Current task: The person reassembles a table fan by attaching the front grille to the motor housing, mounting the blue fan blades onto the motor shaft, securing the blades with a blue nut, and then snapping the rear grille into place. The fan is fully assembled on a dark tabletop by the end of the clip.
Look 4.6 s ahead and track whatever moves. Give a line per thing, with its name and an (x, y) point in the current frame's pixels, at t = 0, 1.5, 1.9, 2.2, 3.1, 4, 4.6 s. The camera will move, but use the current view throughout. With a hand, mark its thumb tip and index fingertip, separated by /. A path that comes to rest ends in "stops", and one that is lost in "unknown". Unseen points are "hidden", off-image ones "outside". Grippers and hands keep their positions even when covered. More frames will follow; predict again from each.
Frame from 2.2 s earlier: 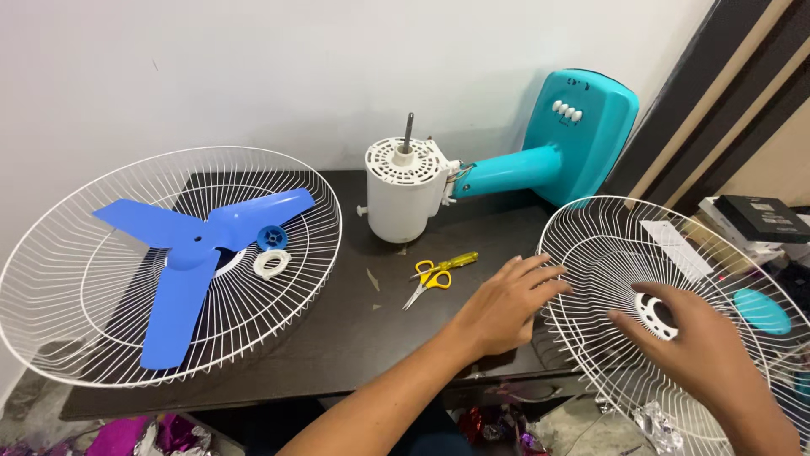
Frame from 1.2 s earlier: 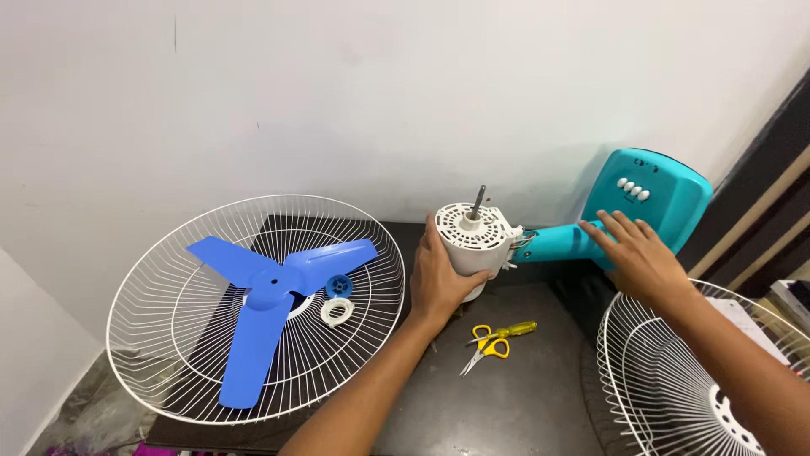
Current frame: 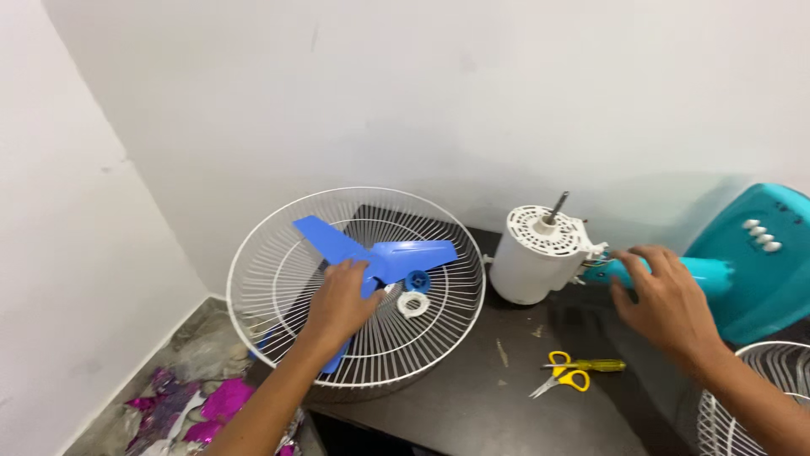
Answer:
blue three-blade fan propeller: (361, 263) (635, 253) outside (807, 408) (740, 422) (713, 416) (683, 387)
white wire grille with open center ring: (361, 284) (361, 284) (361, 284) (361, 284) (361, 284) (364, 277) (371, 207)
white wire grille with perforated hub: (766, 412) (766, 412) (766, 412) (766, 412) outside (790, 455) (790, 455)
white plastic ring nut: (413, 303) hidden outside hidden hidden hidden hidden
blue round blade nut: (418, 281) hidden outside outside hidden hidden hidden
left hand: (385, 294)/(365, 263) (562, 349)/(554, 287) outside/(763, 404) outside/(759, 440) outside/(626, 440) (424, 361)/(420, 342) (427, 317)/(433, 297)
right hand: (616, 281)/(618, 255) (695, 369)/(681, 339) outside outside outside/(719, 408) (665, 388)/(662, 349) (629, 313)/(629, 277)

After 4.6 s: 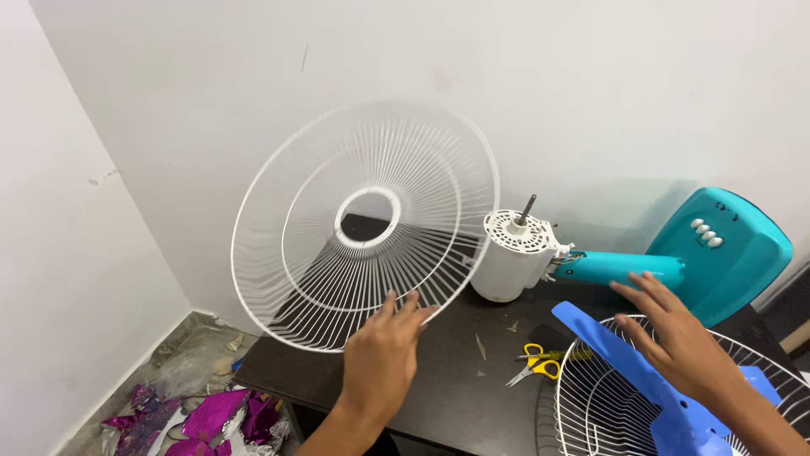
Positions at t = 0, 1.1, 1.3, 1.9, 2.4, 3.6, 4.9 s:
blue three-blade fan propeller: (685, 408) (685, 408) (685, 408) (685, 408) (685, 408) (699, 385) (402, 282)
white wire grille with open center ring: (367, 218) (475, 165) (479, 188) (331, 240) (338, 293) (353, 290) (353, 290)
white plastic ring nut: hidden hidden hidden hidden hidden outside (495, 317)
left hand: (423, 327)/(429, 307) (391, 256)/(380, 228) (383, 258)/(375, 227) (202, 324)/(211, 288) (232, 343)/(233, 317) (706, 446)/(657, 388) (377, 312)/(381, 297)
right hand: (620, 321)/(619, 286) (594, 242)/(594, 219) (623, 237)/(601, 234) (663, 308)/(668, 295) outside/(761, 423) outside/(750, 454) (507, 319)/(507, 310)

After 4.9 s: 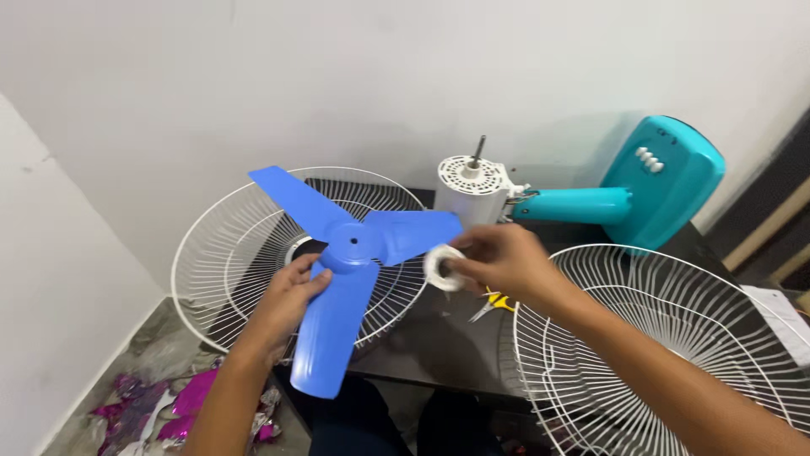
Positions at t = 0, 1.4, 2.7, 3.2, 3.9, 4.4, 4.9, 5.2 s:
blue three-blade fan propeller: (353, 242) (305, 256) stops
white wire grille with perforated hub: (671, 361) (665, 351) (597, 275) (492, 142) (547, 150) (625, 167) (608, 145) (607, 158)
white plastic ring nut: (444, 267) (365, 282) stops
blue round blade nut: hidden (658, 370) (370, 295) stops
teal fan stand with white motor: (572, 205) (572, 205) (572, 205) (572, 205) (638, 243) (670, 268) (666, 256) (666, 261)
left hand: (330, 273)/(336, 260) (530, 316)/(518, 306) (450, 261)/(457, 252) (352, 145)/(366, 153) (403, 158)/(413, 166) (474, 149)/(478, 159) (472, 116)/(472, 124) (461, 120)/(465, 134)
right hand: (454, 267)/(456, 259) (665, 379)/(658, 351) (551, 225)/(541, 185) (692, 190)/(752, 163) (751, 226)/(766, 229) (801, 264)/outside (789, 251)/outside (787, 253)/outside

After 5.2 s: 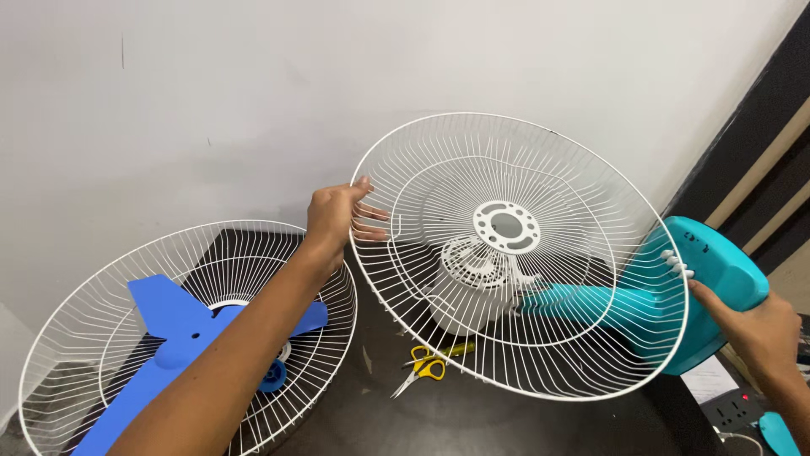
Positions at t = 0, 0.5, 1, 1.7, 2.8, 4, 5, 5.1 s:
white wire grille with perforated hub: (506, 227) (490, 244) (480, 261) (484, 260) (473, 260) stops
white plastic ring nut: (282, 351) (282, 351) (282, 351) (282, 351) (282, 351) (305, 335) (351, 258) (374, 255)
left hand: (365, 178)/(375, 189) (364, 191)/(371, 204) (360, 202)/(374, 218) (356, 222)/(375, 234) (316, 231)/(334, 249) (262, 363)/(287, 332) (318, 273)/(324, 248) (347, 271)/(349, 243)
right hand: (692, 294)/(729, 303) (713, 279)/(783, 255) (629, 304)/(626, 289) (639, 318)/(642, 302) (679, 316)/(673, 310) (376, 350)/(395, 310) (345, 343)/(331, 262) (353, 323)/(337, 256)

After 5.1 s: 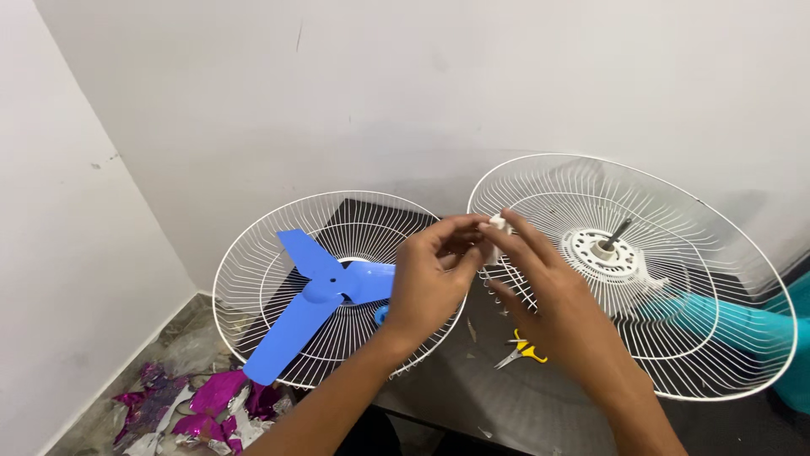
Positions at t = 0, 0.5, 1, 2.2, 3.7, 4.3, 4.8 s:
white plastic ring nut: (495, 237) (629, 236) (660, 230) (592, 252) stops
left hand: (485, 242)/(489, 218) (486, 273)/(486, 268) (490, 311)/(491, 301) (587, 285)/(583, 245) (584, 286)/(579, 247) (584, 286)/(579, 247) (583, 285)/(575, 252)
right hand: (484, 290)/(481, 227) (620, 261)/(618, 213) (649, 247)/(639, 210) (601, 273)/(598, 214) (598, 269)/(603, 218) (598, 269)/(600, 213) (593, 267)/(594, 214)

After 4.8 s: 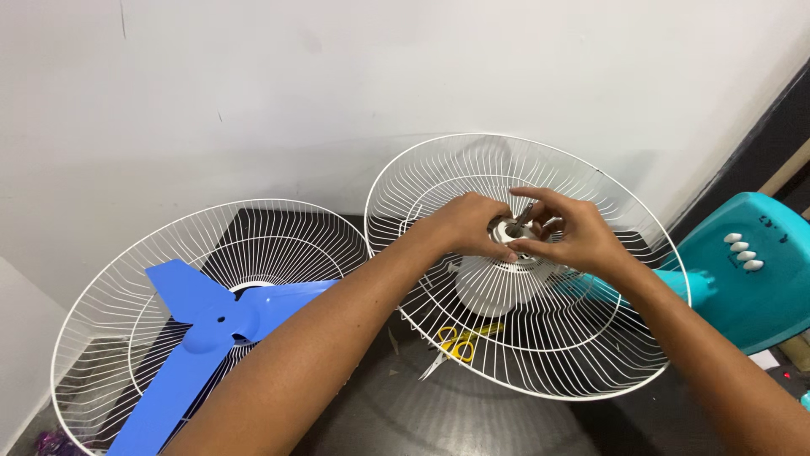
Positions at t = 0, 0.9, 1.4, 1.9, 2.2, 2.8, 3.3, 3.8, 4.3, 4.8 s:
left hand: (511, 268)/(500, 231) (511, 266)/(504, 224) (514, 267)/(505, 227) (514, 266)/(504, 227) (512, 267)/(509, 215) (509, 272)/(507, 212) (508, 273)/(506, 213) (510, 266)/(508, 214) (502, 255)/(503, 212) (501, 252)/(508, 208)
right hand: (518, 248)/(512, 190) (524, 220)/(522, 191) (525, 222)/(526, 192) stops

